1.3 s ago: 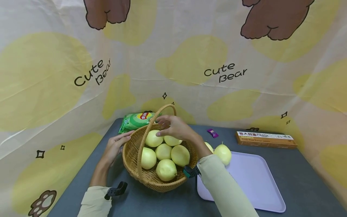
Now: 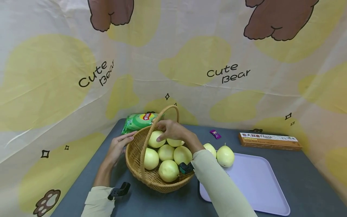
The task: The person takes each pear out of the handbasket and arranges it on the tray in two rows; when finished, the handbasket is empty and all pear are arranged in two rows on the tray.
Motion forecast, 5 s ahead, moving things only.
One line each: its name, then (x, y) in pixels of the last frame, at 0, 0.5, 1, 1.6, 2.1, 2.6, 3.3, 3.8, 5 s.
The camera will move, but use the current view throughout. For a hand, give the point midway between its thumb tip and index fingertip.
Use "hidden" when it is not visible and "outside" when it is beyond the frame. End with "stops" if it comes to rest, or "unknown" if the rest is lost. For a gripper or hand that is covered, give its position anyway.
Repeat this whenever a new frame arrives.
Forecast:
pale yellow-green pear: (157, 139) (157, 139) (157, 140) (157, 139) (156, 138) (158, 134) (165, 132) (172, 136) (200, 141)
right hand: (153, 134) (152, 137) (151, 138) (151, 138) (151, 136) (152, 132) (162, 132) (168, 135) (198, 139)

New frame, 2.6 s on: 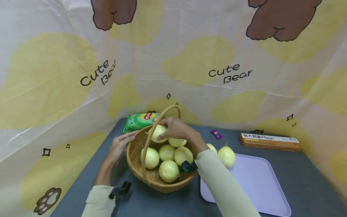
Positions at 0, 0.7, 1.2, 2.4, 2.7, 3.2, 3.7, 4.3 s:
pale yellow-green pear: (159, 134) (167, 132) (173, 136) (201, 141) (209, 143) (223, 148) (234, 152) (245, 153)
right hand: (153, 132) (164, 132) (170, 134) (199, 139) (208, 140) (221, 144) (232, 147) (243, 147)

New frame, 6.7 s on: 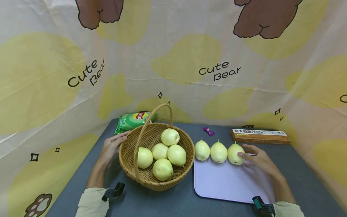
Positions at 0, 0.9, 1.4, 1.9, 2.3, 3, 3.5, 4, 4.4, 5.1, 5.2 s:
right hand: (239, 150) (242, 143) (232, 140) (213, 138) (196, 137) (175, 133) (162, 129) (153, 128) (150, 128) (145, 136) (144, 138)

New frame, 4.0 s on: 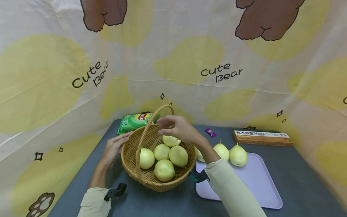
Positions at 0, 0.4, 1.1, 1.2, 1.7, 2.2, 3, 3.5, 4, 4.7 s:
pale yellow-green pear: (146, 159) (146, 159) (146, 159) (146, 159) (146, 159) (146, 159) (145, 158) (145, 158) (145, 156) (151, 149)
right hand: (155, 128) (152, 128) (147, 137) (146, 138) (144, 147) (144, 150) (141, 158) (140, 158) (143, 158) (144, 146)

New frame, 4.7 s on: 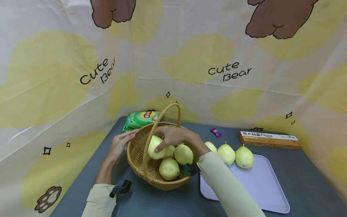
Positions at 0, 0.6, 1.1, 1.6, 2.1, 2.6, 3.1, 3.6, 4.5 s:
pale yellow-green pear: (156, 148) (168, 147) (182, 148) (200, 148) (215, 151) (231, 155) (242, 157) (248, 157) (263, 156)
right hand: (149, 144) (162, 142) (178, 141) (198, 143) (213, 146) (230, 149) (241, 151) (248, 151) (263, 149)

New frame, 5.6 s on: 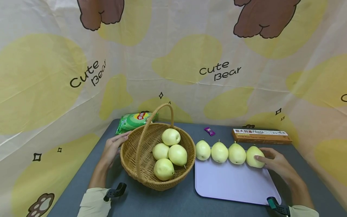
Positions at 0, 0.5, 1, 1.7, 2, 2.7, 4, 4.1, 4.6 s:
right hand: (256, 153) (254, 154) (254, 153) (256, 151) (259, 146) (234, 142) (188, 129) (185, 129) (177, 125)

